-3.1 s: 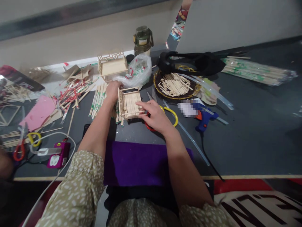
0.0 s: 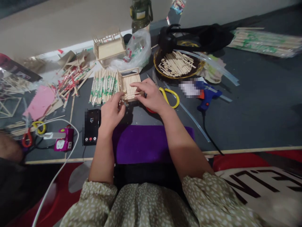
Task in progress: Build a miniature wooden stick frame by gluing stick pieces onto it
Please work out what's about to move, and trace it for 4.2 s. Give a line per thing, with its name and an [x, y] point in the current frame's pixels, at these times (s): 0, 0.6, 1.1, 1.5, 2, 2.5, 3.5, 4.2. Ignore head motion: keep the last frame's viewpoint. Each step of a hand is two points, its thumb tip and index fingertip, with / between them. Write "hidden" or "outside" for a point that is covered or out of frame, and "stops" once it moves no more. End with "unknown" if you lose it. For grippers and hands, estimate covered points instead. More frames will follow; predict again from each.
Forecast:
left hand: [121, 105]/[125, 96] [121, 105]/[125, 96] [121, 105]/[125, 95] [121, 104]/[125, 95] [123, 100]/[122, 97] [128, 99]/[129, 98] [131, 100]/[132, 100] [132, 98]/[133, 98]

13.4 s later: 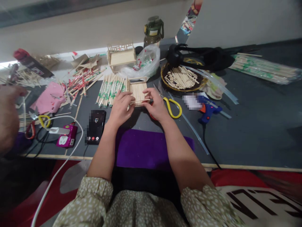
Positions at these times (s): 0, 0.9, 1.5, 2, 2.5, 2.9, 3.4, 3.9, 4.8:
left hand: [133, 103]/[135, 103] [131, 104]/[135, 102] [129, 107]/[137, 98] stops

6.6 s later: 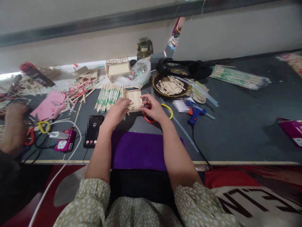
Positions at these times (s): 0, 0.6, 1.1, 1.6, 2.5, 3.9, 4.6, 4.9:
right hand: [141, 109]/[140, 99] [141, 109]/[139, 98] [143, 106]/[142, 95] stops

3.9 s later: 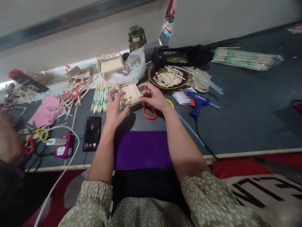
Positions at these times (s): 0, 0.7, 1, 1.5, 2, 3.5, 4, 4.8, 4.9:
left hand: [128, 106]/[125, 94] [128, 104]/[130, 95] [127, 104]/[131, 96] stops
right hand: [140, 101]/[139, 89] [140, 101]/[139, 89] [140, 101]/[139, 89] [140, 101]/[140, 88] [140, 102]/[140, 88] [146, 128]/[141, 126] [150, 108]/[150, 106] [150, 105]/[150, 105] [149, 106]/[149, 108]

